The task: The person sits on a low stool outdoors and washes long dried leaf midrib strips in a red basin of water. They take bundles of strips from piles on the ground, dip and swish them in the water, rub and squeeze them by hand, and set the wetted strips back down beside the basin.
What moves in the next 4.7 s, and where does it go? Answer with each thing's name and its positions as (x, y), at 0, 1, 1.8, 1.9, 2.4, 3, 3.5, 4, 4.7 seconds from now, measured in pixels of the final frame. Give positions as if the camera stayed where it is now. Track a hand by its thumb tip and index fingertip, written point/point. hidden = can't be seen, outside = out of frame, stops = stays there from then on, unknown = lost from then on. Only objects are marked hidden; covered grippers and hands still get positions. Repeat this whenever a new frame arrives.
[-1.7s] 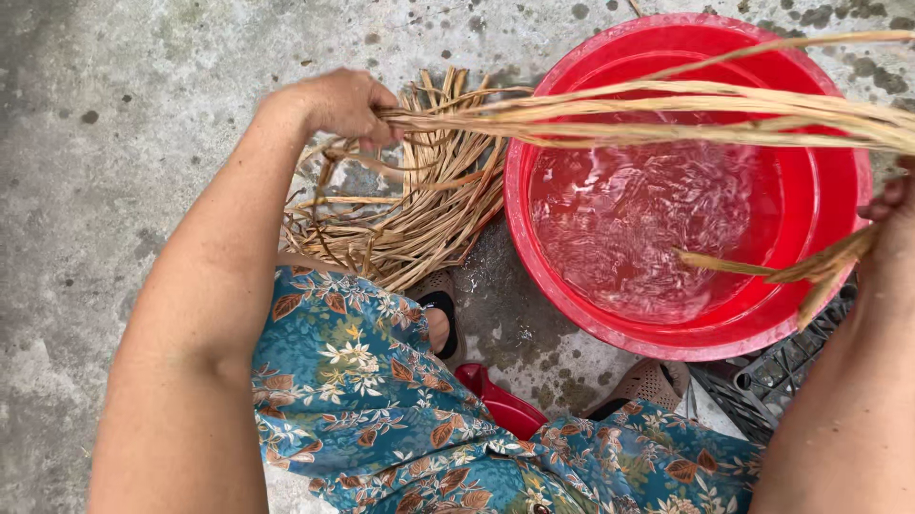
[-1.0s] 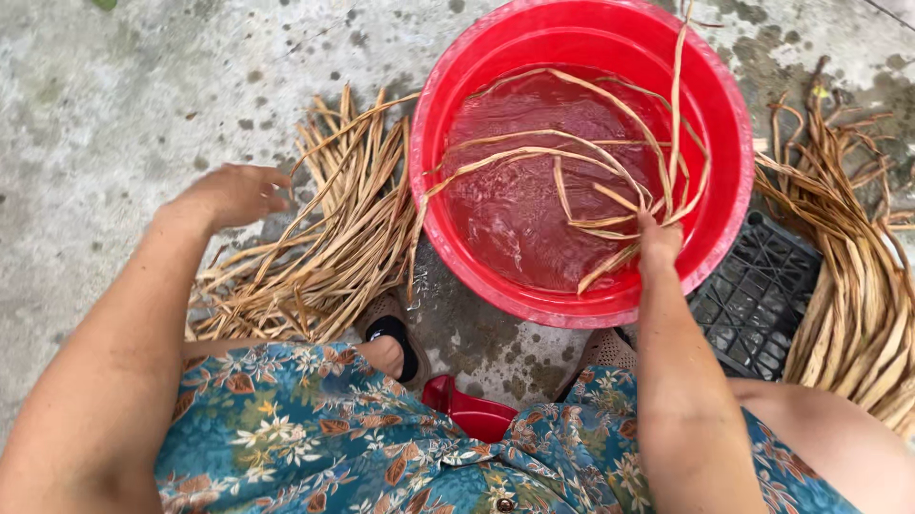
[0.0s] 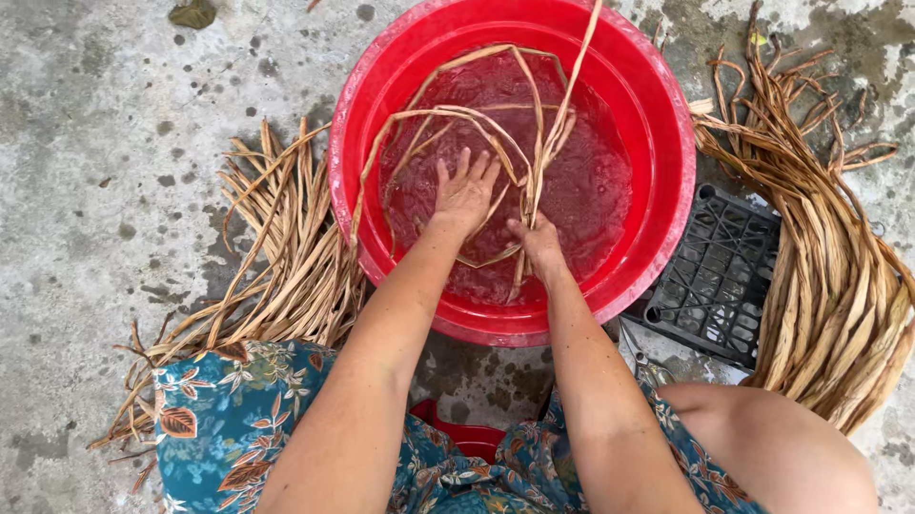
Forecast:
bundle of dried tan leaf strips: (522, 154) (509, 158) (528, 146) (531, 147) (508, 128) (525, 144) (514, 168) (525, 200) (435, 66)
left hand: (492, 183)/(504, 141) (493, 207)/(472, 192) (515, 197)/(516, 203) (518, 219)/(521, 219) (462, 161)/(476, 162) (501, 222)/(496, 223) (525, 219)/(519, 237) (483, 307)/(468, 318) (303, 135)/(323, 126)
right hand: (503, 214)/(508, 208) (480, 246)/(490, 217) (545, 182)/(541, 175) (557, 166)/(552, 158) (570, 172)/(550, 171) (529, 216)/(525, 219) (498, 212)/(485, 224) (520, 189)/(510, 192) (569, 197)/(560, 192)

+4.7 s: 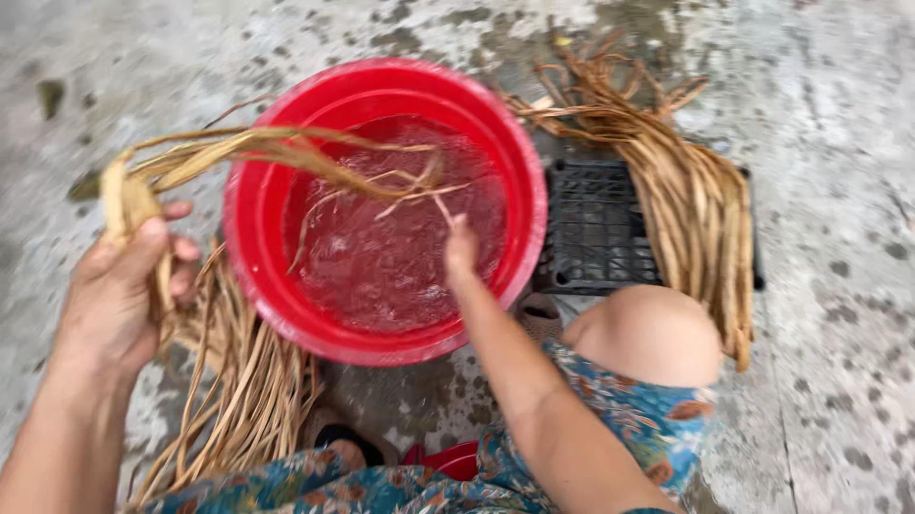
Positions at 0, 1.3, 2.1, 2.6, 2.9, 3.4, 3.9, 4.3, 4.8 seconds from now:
bundle of dried tan leaf strips: (265, 143) (359, 220) (388, 231) (366, 226) (378, 257) (303, 196) (392, 250) (311, 211) (375, 234)
left hand: (168, 229)/(189, 218) (342, 236)/(335, 229) (285, 300)/(292, 305) (341, 300)/(339, 333) (277, 326)/(274, 342) (213, 278)/(214, 285) (358, 329)/(362, 326) (211, 282)/(216, 296) (355, 322)/(351, 333)
right hand: (456, 210)/(452, 210) (344, 224)/(331, 237) (460, 174)/(436, 174) (334, 240)/(325, 239) (448, 190)/(441, 186) (378, 206)/(361, 232) (398, 217)/(392, 224) (456, 206)/(456, 214) (353, 235)/(353, 234)

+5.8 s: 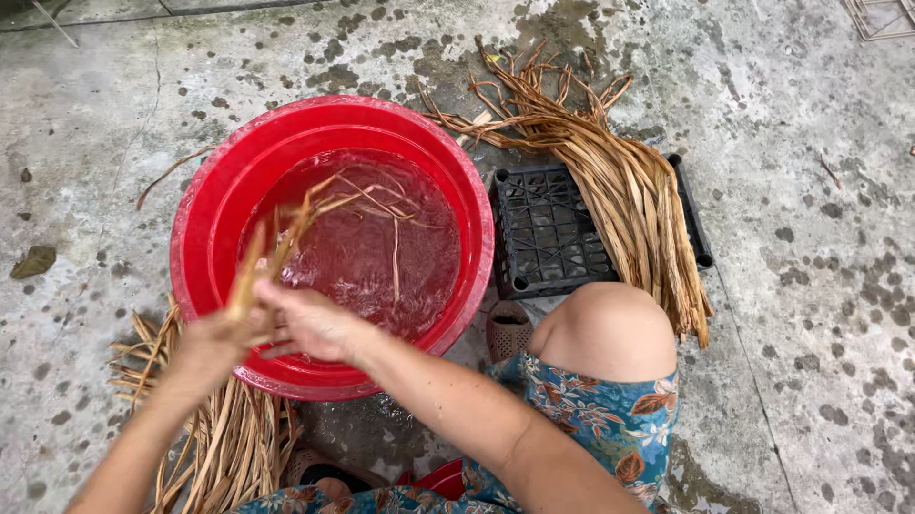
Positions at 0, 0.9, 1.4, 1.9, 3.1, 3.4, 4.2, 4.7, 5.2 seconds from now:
bundle of dried tan leaf strips: (286, 243) (300, 254) (347, 296) (350, 281) (355, 305) (313, 282) (266, 234) (189, 237) (279, 293)
left hand: (253, 314)/(251, 337) (269, 329)/(266, 329) (302, 336)/(280, 310) (345, 298)/(326, 289) (333, 349)/(321, 350) (193, 333)/(205, 330) (238, 245)/(210, 228) (197, 219)/(221, 234) (293, 338)/(298, 294)
right hand: (272, 273)/(255, 296) (296, 272)/(278, 286) (381, 229)/(368, 238) (372, 230)/(360, 235) (365, 248)/(349, 252) (434, 216)/(422, 222) (282, 305)/(283, 304) (271, 306)/(270, 312) (326, 311)/(330, 305)

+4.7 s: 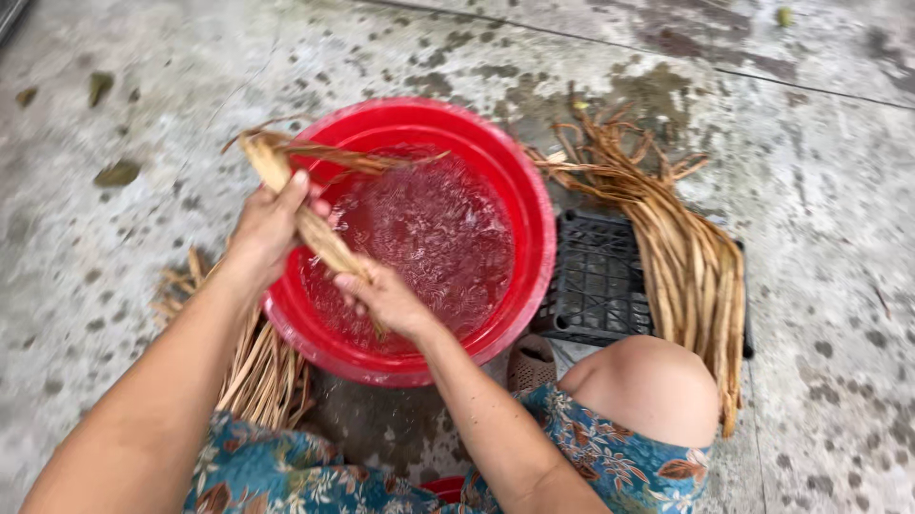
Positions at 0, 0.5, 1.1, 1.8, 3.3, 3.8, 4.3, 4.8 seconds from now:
bundle of dried tan leaf strips: (293, 193) (349, 265) (379, 244) (397, 256) (384, 265) (398, 284) (360, 275) (372, 228)
left hand: (305, 179)/(318, 198) (348, 311)/(363, 271) (370, 249)/(377, 262) (394, 267)/(397, 269) (382, 274)/(386, 294) (392, 295)/(384, 300) (358, 289)/(350, 290) (350, 237)/(340, 224)
right hand: (341, 276)/(336, 281) (388, 295)/(390, 291) (382, 242)/(370, 256) (458, 219)/(440, 229) (382, 251)/(375, 256) (453, 226)/(440, 233) (458, 232)/(482, 221) (401, 255)/(394, 238)

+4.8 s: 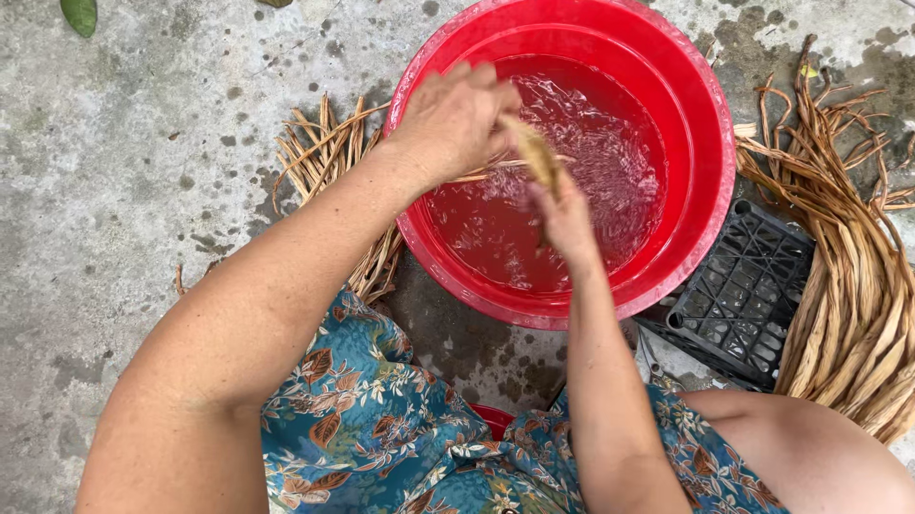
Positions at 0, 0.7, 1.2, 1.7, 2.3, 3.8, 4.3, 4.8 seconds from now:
bundle of dried tan leaf strips: (522, 143) (554, 148) (676, 63) outside (892, 350) hidden hidden hidden
left hand: (508, 147)/(500, 127) (470, 183)/(463, 166) (470, 171)/(466, 147) (452, 169)/(459, 140) (440, 181)/(442, 156) (303, 183)/(294, 139) (302, 236)/(307, 240) (325, 210)/(317, 218)
right hand: (540, 183)/(538, 162) (506, 258)/(504, 244) (838, 72)/(811, 90) outside (851, 424)/outside (659, 240)/(656, 199) (660, 235)/(657, 192) (617, 222)/(617, 177)

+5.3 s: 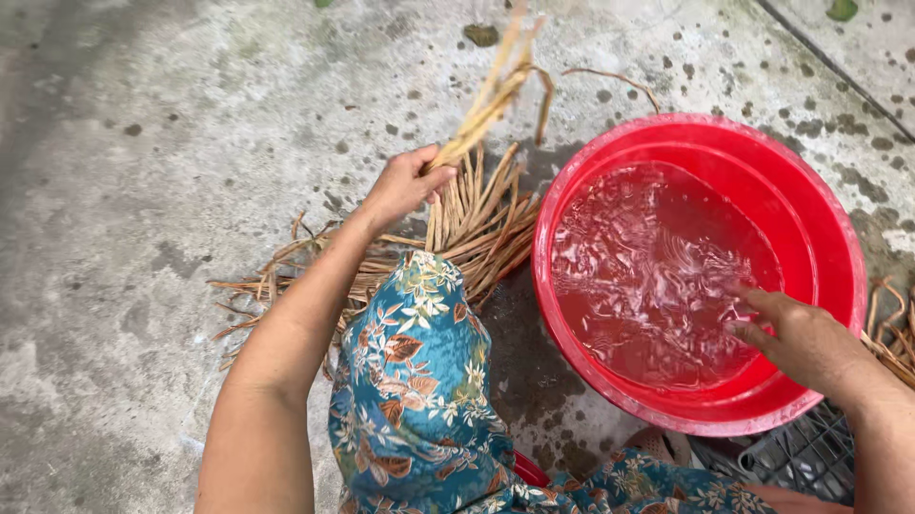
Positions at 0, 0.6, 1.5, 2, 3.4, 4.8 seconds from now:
bundle of dried tan leaf strips: (457, 146) (584, 146) (674, 274) (652, 263) (654, 248) (627, 231)
left hand: (453, 174)/(451, 174) (682, 231)/(695, 215) (593, 200)/(628, 163) (606, 298)/(614, 268) (607, 283)/(607, 288) (625, 300)/(628, 306)
right hand: (729, 325)/(732, 282) (721, 237)/(734, 229) (712, 299)/(735, 305) (619, 301)/(625, 288) (655, 309)/(655, 313) (606, 277)/(595, 275)

